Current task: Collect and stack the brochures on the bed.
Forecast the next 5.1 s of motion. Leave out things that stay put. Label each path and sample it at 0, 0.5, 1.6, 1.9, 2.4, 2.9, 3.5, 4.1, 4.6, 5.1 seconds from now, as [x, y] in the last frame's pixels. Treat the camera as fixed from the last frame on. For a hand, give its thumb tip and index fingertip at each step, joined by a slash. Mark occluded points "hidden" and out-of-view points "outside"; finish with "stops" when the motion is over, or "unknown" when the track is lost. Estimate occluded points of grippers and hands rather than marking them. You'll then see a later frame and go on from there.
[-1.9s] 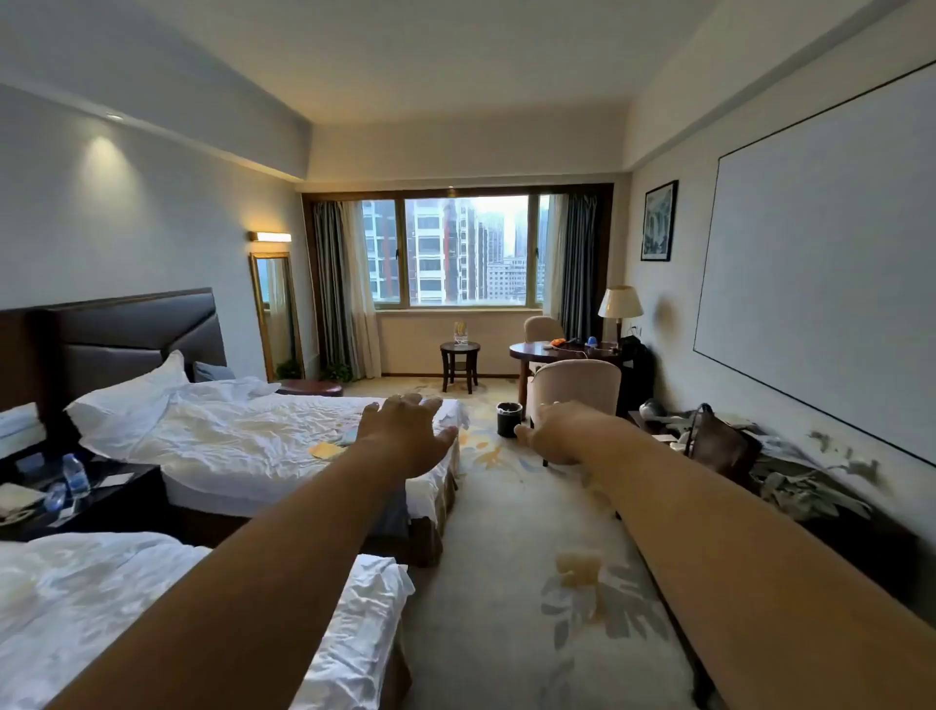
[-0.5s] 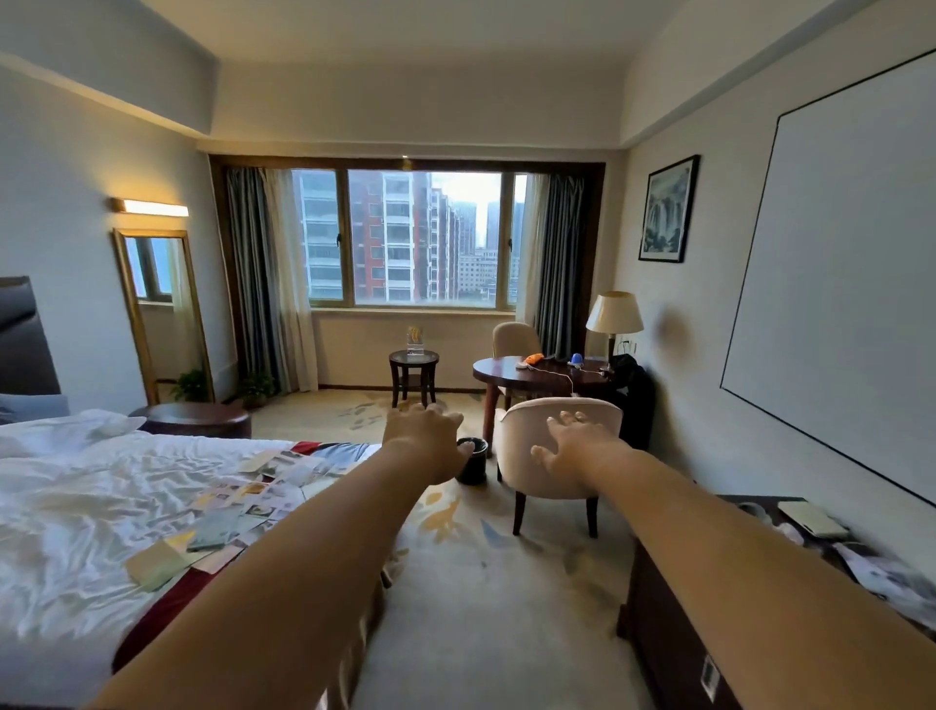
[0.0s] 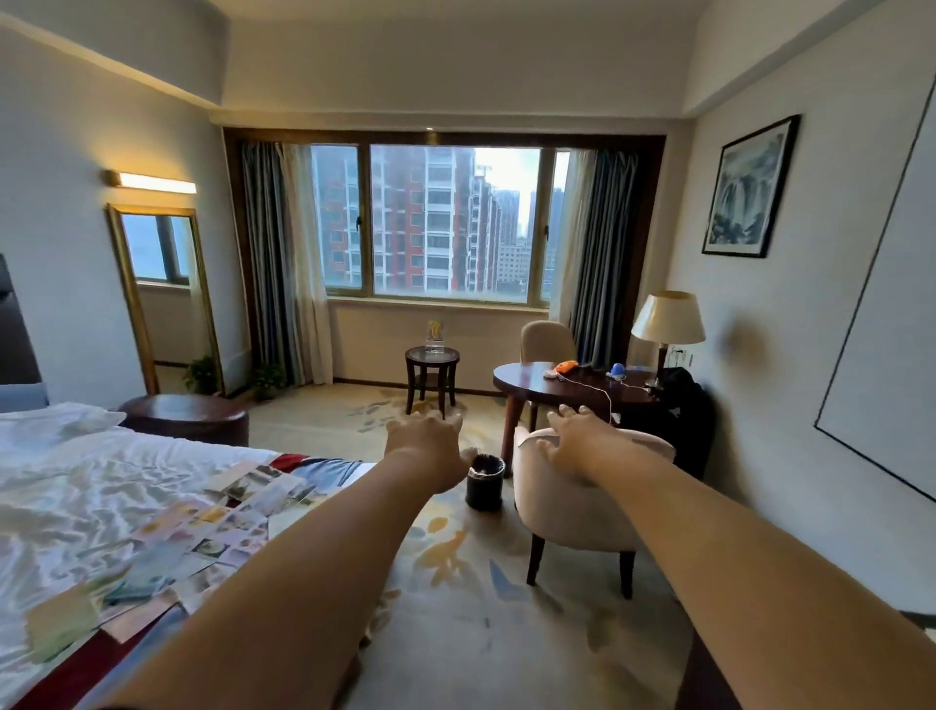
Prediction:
light blue brochure with teal skyline: hidden hidden [154, 560] [154, 560] [154, 560] [154, 560] [154, 560] [154, 560] [141, 557] [176, 558]
left hand: [477, 450]/[459, 415] [450, 367]/[439, 352] [258, 380]/[230, 380] [206, 390]/[176, 392] [189, 423]/[164, 429] [230, 477]/[214, 486] [264, 542]/[256, 539] [218, 554]/[208, 552] [174, 555]/[125, 559] [199, 556]/[157, 563]
right hand: [537, 439]/[551, 412] [480, 362]/[488, 343] [272, 371]/[260, 358] [223, 382]/[211, 369] [209, 410]/[196, 399] [243, 470]/[233, 466] [283, 551]/[274, 535] [270, 550]/[252, 549] stops

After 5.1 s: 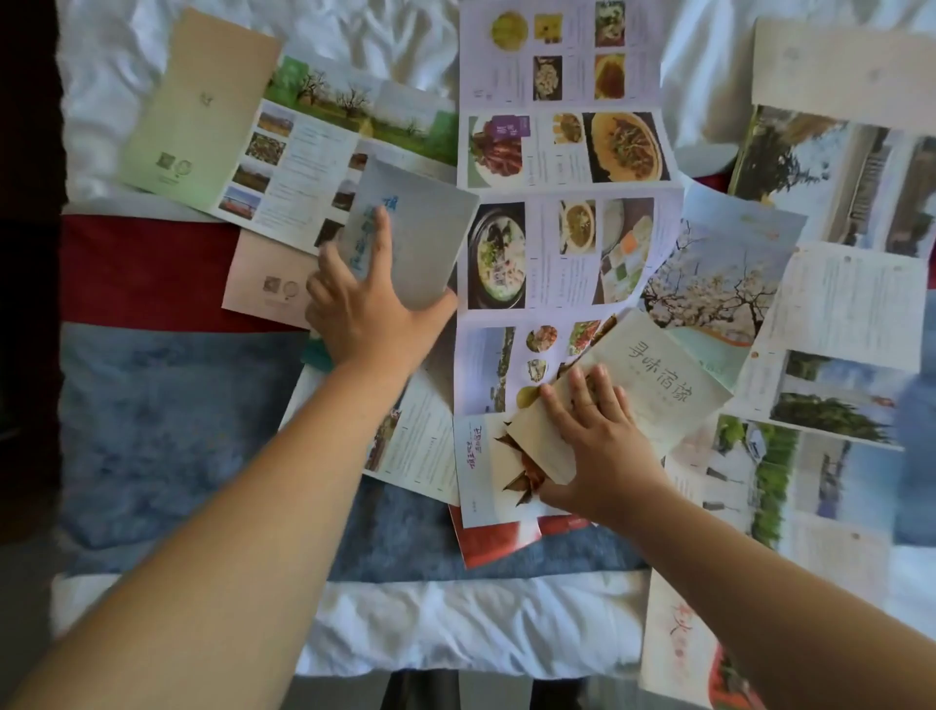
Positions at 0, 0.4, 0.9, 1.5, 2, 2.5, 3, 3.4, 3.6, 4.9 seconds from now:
light blue brochure with teal skyline: [398, 256] [402, 353] [489, 406] [484, 427] [467, 422] [469, 428] [468, 431] [473, 431] [470, 429] [469, 420]
cream booklet with food illustration: [619, 403] [619, 403] [619, 403] [610, 391] [600, 367] [614, 423] [628, 415] [604, 431] [603, 430] [538, 385]
left hand: [452, 292]/[380, 209] [472, 372]/[392, 302] [537, 420]/[464, 359] [533, 507]/[474, 429] [515, 487]/[467, 427] [512, 486]/[468, 427] [511, 490]/[463, 427] [519, 494]/[465, 430] [530, 493]/[464, 428] [510, 474]/[484, 416]
right hand: [529, 478]/[548, 376] [531, 478]/[547, 378] [529, 474]/[555, 386] [600, 447]/[658, 417] [622, 418]/[633, 423] [674, 450]/[676, 439] [687, 448]/[687, 432] [650, 457]/[655, 443] [630, 460]/[645, 436] [527, 455]/[542, 405]

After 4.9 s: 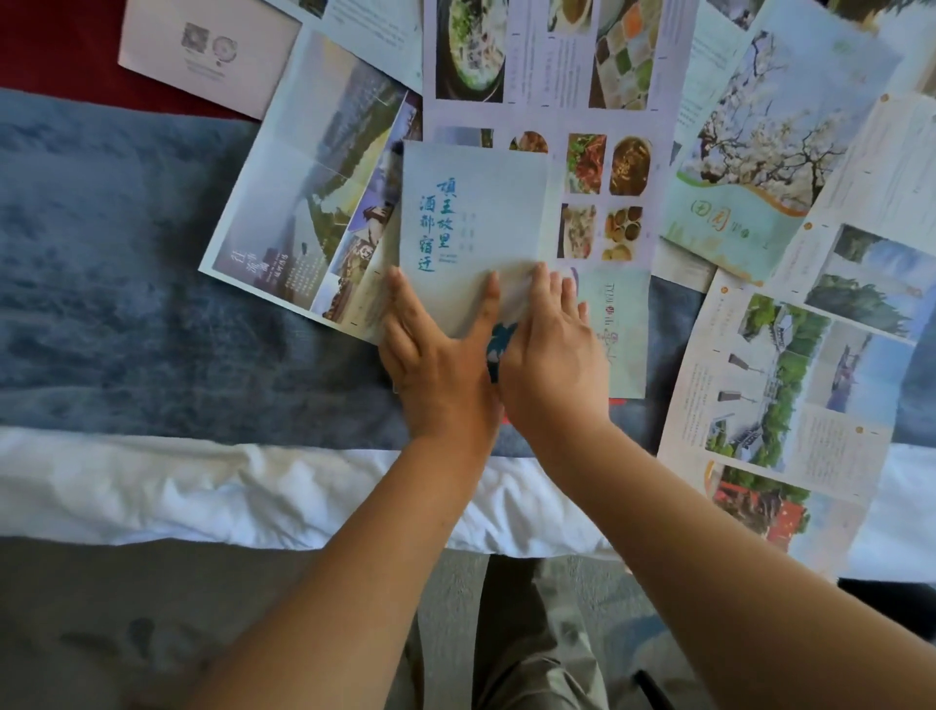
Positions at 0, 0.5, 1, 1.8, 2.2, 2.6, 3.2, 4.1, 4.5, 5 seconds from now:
light blue brochure with teal skyline: [472, 256] [403, 254] [124, 256] [132, 260] [132, 267] [68, 282] stops
cream booklet with food illustration: [550, 242] [480, 235] [177, 207] [178, 191] [177, 189] [139, 208] [151, 280] stops
purple fold-out food brochure with crab cover: [556, 66] [556, 66] [556, 66] [556, 66] [556, 66] [556, 66] [556, 66] [572, 220] [516, 268] [517, 273]
left hand: [507, 341]/[483, 269] [449, 344]/[397, 261] [181, 344]/[49, 253] [185, 337]/[102, 268] [193, 339]/[90, 268] [168, 343]/[133, 259] [544, 320]/[507, 257] [321, 284]/[339, 208] [225, 269]/[151, 204] [229, 290]/[147, 244]
right hand: [534, 315]/[554, 263] [458, 329]/[477, 268] [168, 327]/[170, 251] [191, 332]/[122, 215] [146, 298]/[103, 210] [381, 285]/[318, 211] [560, 311]/[588, 249] [543, 244]/[578, 158] [489, 308]/[521, 232] [483, 312]/[517, 238]

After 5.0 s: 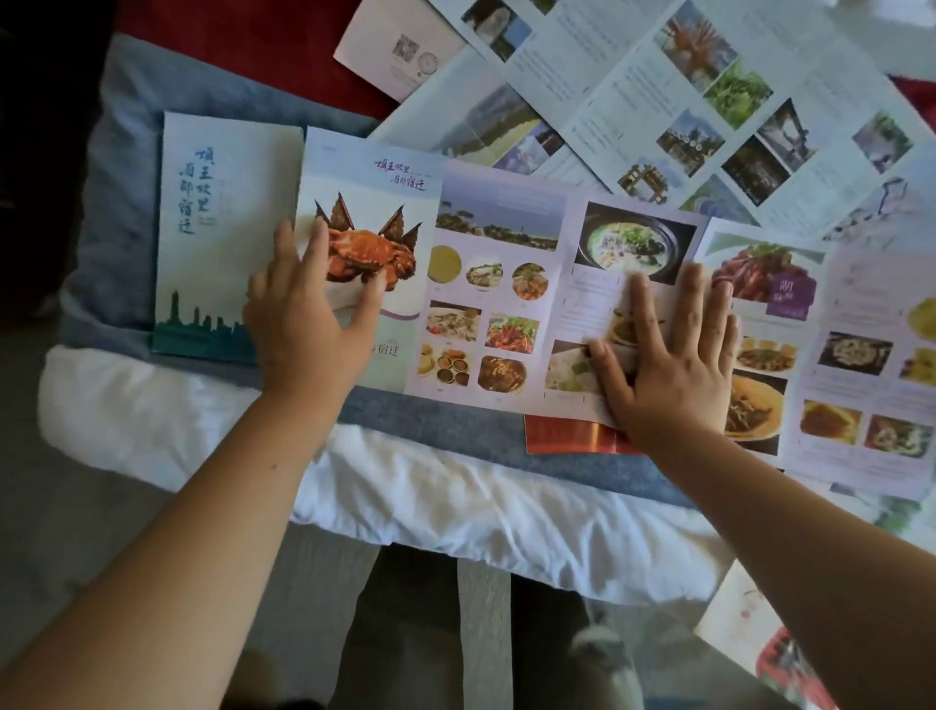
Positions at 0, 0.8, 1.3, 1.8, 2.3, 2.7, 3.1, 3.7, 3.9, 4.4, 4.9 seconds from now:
purple fold-out food brochure with crab cover: [622, 310] [638, 315] [724, 332] [714, 335] [528, 305] [487, 299] [493, 296] [571, 306] [591, 309] [601, 312] [582, 334]
left hand: [378, 275]/[315, 220] [499, 322]/[428, 240] [674, 358]/[623, 276] [689, 363]/[647, 291] [466, 330]/[426, 262] [429, 334]/[365, 264] [458, 334]/[389, 261] [623, 376]/[558, 265] [664, 381]/[602, 261] [707, 418]/[656, 305] [678, 408]/[654, 330]
right hand: [601, 340]/[648, 276] [604, 338]/[655, 273] [728, 375]/[730, 318] [780, 398]/[805, 339] [580, 376]/[588, 314] [580, 324]/[618, 267] [578, 322]/[617, 263] [627, 360]/[643, 297] [643, 380]/[650, 317] [602, 417]/[589, 362] [740, 407]/[761, 349]

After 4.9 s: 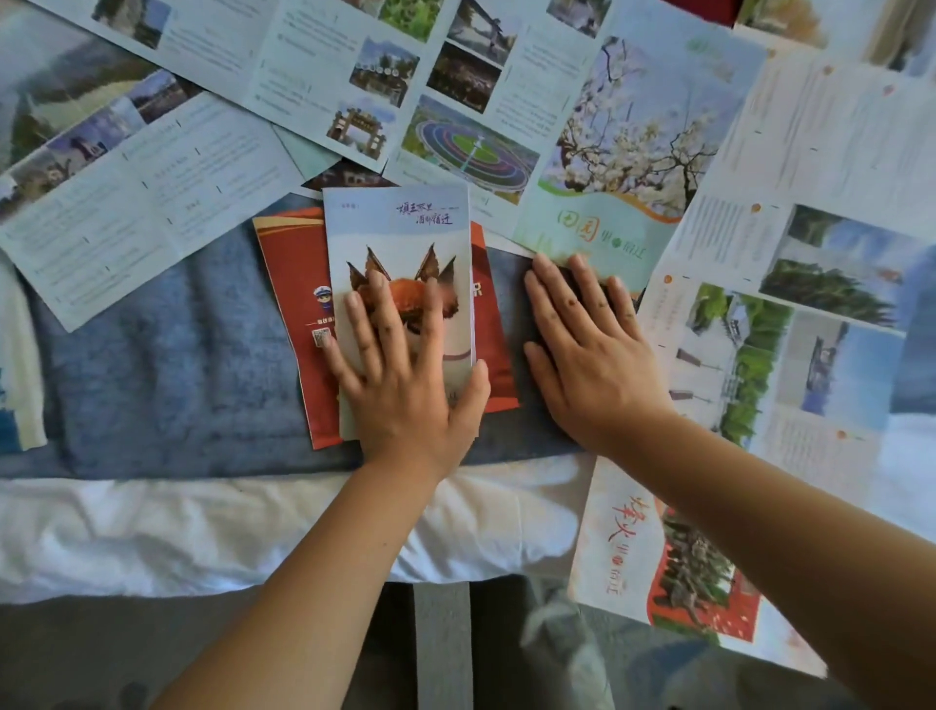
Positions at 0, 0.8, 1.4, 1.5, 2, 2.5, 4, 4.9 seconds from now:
purple fold-out food brochure with crab cover: [401, 310] [321, 329] [70, 352] outside outside outside outside outside
red fire safety leaflet: [310, 322] [310, 322] [310, 322] [310, 322] [310, 322] [310, 322] [377, 327] [388, 319]
left hand: [476, 359]/[425, 287] [344, 361]/[300, 299] outside outside outside outside [191, 397]/[141, 345] [354, 362]/[268, 298]
right hand: [534, 339]/[541, 272] [383, 370]/[375, 306] [171, 404]/[140, 336] [116, 411]/[76, 343] outside outside [256, 366]/[248, 316] [400, 349]/[399, 279]

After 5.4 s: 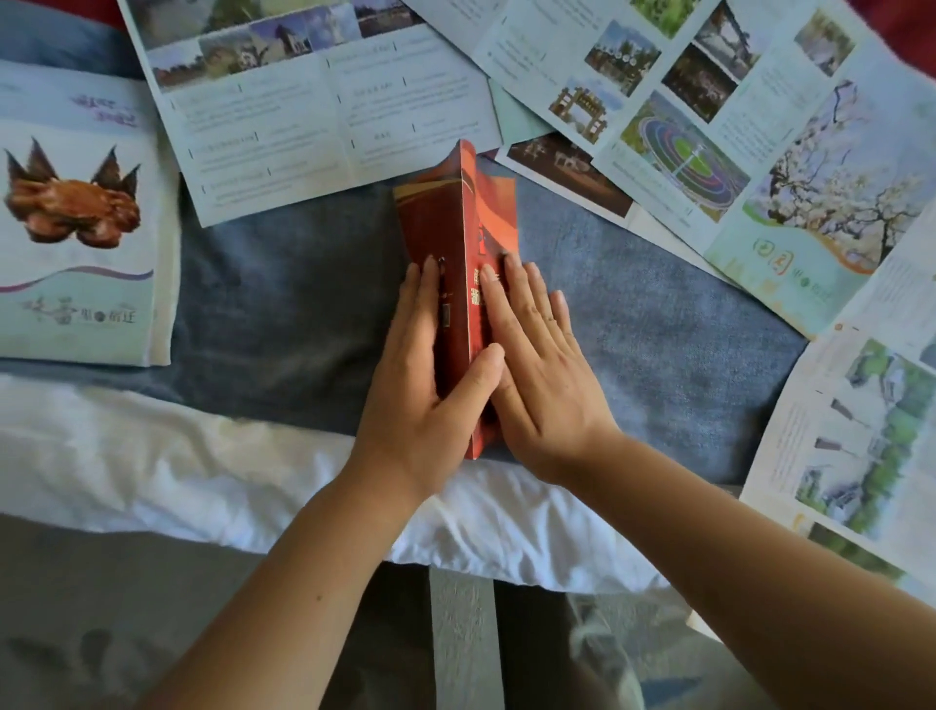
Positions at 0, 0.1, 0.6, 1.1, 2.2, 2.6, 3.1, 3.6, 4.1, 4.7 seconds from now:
red fire safety leaflet: [462, 300] [446, 301] [344, 312] [352, 309] [108, 206] [127, 223] [153, 220] [104, 226] [92, 255] [92, 255]
green fold-out brochure with blossom cover: [607, 51] [607, 51] [607, 51] [607, 51] hidden hidden hidden hidden [605, 15] [620, 157]
left hand: [494, 343]/[433, 259] [457, 340]/[434, 261] [316, 362]/[295, 277] [347, 349]/[323, 285] [39, 246]/[33, 184] [108, 303]/[34, 206] [193, 349]/[65, 216] [190, 351]/[57, 198] [425, 202]/[389, 120] [555, 232]/[543, 145]
right hand: [493, 348]/[494, 272] [459, 355]/[466, 278] [388, 362]/[397, 287] [383, 358]/[387, 286] [98, 269]/[90, 182] [129, 260]/[86, 134] [152, 239]/[147, 176] [137, 234]/[108, 156] [536, 117]/[597, 31] [597, 296]/[607, 229]

